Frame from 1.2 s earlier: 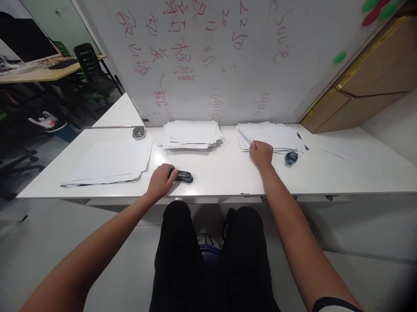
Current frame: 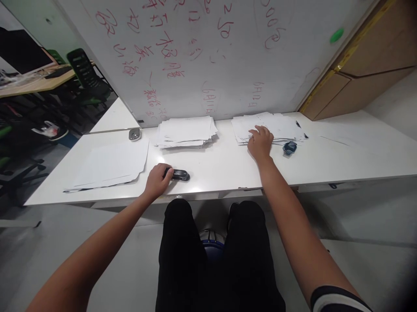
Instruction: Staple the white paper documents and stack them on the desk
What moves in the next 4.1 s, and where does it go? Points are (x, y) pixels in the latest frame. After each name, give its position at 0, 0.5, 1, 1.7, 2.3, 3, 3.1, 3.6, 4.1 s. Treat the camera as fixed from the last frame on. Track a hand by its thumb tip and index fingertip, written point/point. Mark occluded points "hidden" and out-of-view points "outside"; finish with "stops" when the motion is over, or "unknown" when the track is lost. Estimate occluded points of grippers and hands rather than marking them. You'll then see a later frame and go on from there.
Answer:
white printed paper document: (267, 126) (266, 126) (265, 126) (265, 126) (259, 122) stops
right hand: (252, 138)/(248, 133) (251, 134)/(249, 138) (248, 135)/(247, 135) (241, 137)/(248, 131) (259, 133)/(257, 126) (255, 135)/(254, 131) (255, 134)/(253, 132) (253, 131)/(254, 129) (251, 134)/(263, 124)

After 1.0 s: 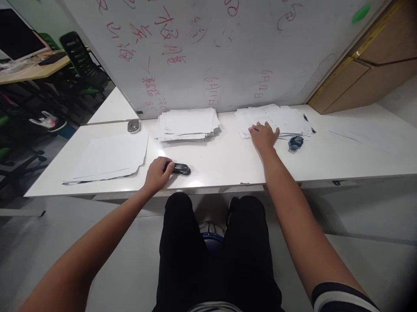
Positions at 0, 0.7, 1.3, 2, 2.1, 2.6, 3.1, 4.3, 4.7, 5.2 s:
black stapler: (179, 168) (178, 169) (178, 169) (177, 169) (177, 169) (176, 170) (176, 169) (180, 167) (170, 166) (170, 166)
white printed paper document: (271, 119) (271, 119) (264, 114) (265, 116) (265, 115) (261, 116) (262, 116) (227, 155) (177, 290) (404, 265)
left hand: (173, 163)/(173, 164) (172, 163)/(173, 164) (173, 163)/(173, 164) (173, 163)/(174, 163) (172, 163)/(174, 163) (172, 163)/(174, 163) (172, 163)/(174, 163) (179, 186)/(178, 169) (201, 216)/(206, 207) (303, 216)/(286, 200)
right hand: (251, 128)/(250, 129) (244, 130)/(251, 125) (264, 127)/(262, 119) (259, 128)/(258, 124) (260, 127)/(257, 125) (257, 124)/(258, 122) (255, 127)/(268, 116) (227, 171)/(233, 151) (209, 232)/(205, 208) (310, 225)/(311, 194)

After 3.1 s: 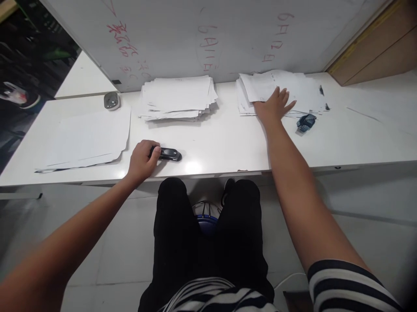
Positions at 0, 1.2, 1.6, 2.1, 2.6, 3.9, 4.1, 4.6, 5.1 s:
black stapler: (167, 153) (169, 153) (157, 152) (157, 152) (157, 152) (157, 152) (157, 152) (157, 152) (165, 154)
white printed paper document: (270, 87) (229, 134) (177, 261) outside outside (206, 166) (197, 172) (211, 173) (201, 186)
white paper document: hidden hidden hidden hidden (353, 50) (275, 97) stops
left hand: (158, 149)/(160, 148) (162, 179)/(162, 157) (185, 221)/(194, 206) (319, 229)/(294, 201) (308, 65)/(298, 68) (185, 160)/(181, 147) (178, 162)/(175, 145) (167, 156)/(168, 147) (158, 145)/(160, 154)
right hand: (259, 103)/(276, 88) (222, 161)/(230, 134) (198, 231)/(191, 209) (320, 233)/(325, 193) (412, 248)/(384, 200) (233, 159)/(243, 130) (228, 158)/(240, 128) (230, 169)/(234, 162) (219, 180)/(221, 173)

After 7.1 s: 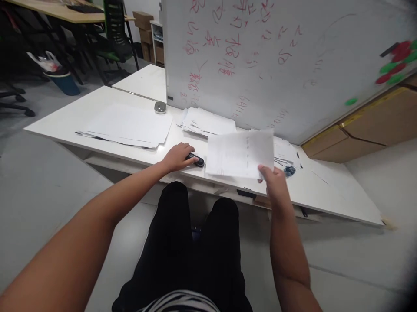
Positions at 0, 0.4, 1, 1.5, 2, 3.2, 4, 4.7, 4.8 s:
black stapler: (194, 160) (194, 160) (199, 147) (200, 147) (199, 147) (199, 145) stops
white printed paper document: (240, 154) (212, 118) stops
white paper document: (282, 150) (282, 150) (282, 150) (280, 143) (279, 142) (279, 140) (278, 141) (282, 134) (288, 134)
left hand: (198, 159)/(194, 153) (198, 166)/(194, 154) (203, 151)/(194, 146) stops
right hand: (259, 165)/(261, 171) (221, 125)/(223, 127) (259, 149)/(268, 147) (257, 152)/(264, 146) (267, 150)/(265, 147) (262, 150)/(264, 143) (263, 150)/(264, 143) (284, 150)/(281, 148) (290, 149)/(284, 148)

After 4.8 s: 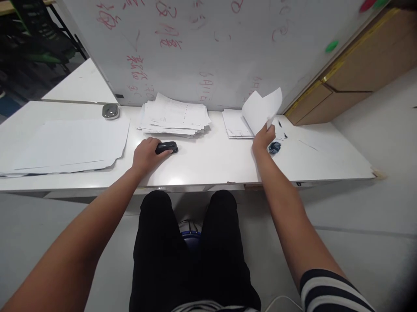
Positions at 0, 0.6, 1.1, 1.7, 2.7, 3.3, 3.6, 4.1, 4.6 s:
black stapler: (165, 147) (141, 156) (141, 156) (141, 156) (141, 156) (141, 156) (141, 156) (141, 156) (152, 146)
white paper document: (262, 109) (202, 155) (219, 161) (224, 159) (210, 158) (210, 163) (207, 166) (197, 169) (209, 154)
left hand: (170, 152)/(162, 149) (110, 183)/(171, 158) (181, 179)/(180, 167) (196, 174)/(202, 163) (181, 169)/(182, 155) (187, 171)/(186, 159) (186, 169)/(177, 153) (177, 167)/(173, 155) (167, 150)/(162, 141)
right hand: (269, 125)/(264, 124) (235, 162)/(229, 154) (257, 167)/(245, 159) (232, 192)/(237, 164) (235, 174)/(235, 161) (241, 177)/(244, 156) (234, 172)/(239, 155) (220, 172)/(222, 167) (227, 164)/(227, 162)

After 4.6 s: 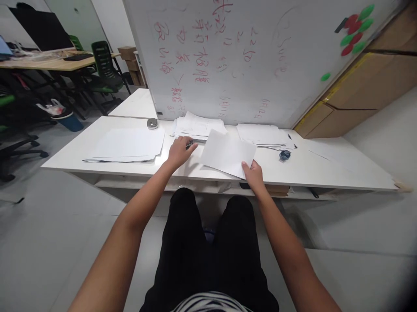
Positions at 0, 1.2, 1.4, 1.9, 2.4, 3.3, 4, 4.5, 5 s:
black stapler: (188, 144) (195, 153) (197, 154) (192, 156) (194, 155) (194, 156) (197, 156) (195, 152) (189, 149)
white paper document: (228, 154) (227, 162) (223, 163) (225, 162) (226, 163) (225, 166) (224, 163) (241, 126) (201, 128)
left hand: (197, 148)/(193, 143) (195, 154)/(194, 150) (197, 156)/(195, 152) (208, 144)/(204, 151) (209, 148)/(207, 151) (210, 149)/(206, 151) (199, 136)/(198, 141) (195, 157)/(191, 151) (191, 150)/(185, 151)
right hand: (243, 162)/(243, 162) (241, 164)/(242, 163) (239, 165)/(239, 165) (238, 166)/(241, 169) (239, 165)/(240, 166) (240, 164)/(238, 165) (241, 165)/(240, 167) (253, 133)/(254, 135) (232, 131)/(232, 124)

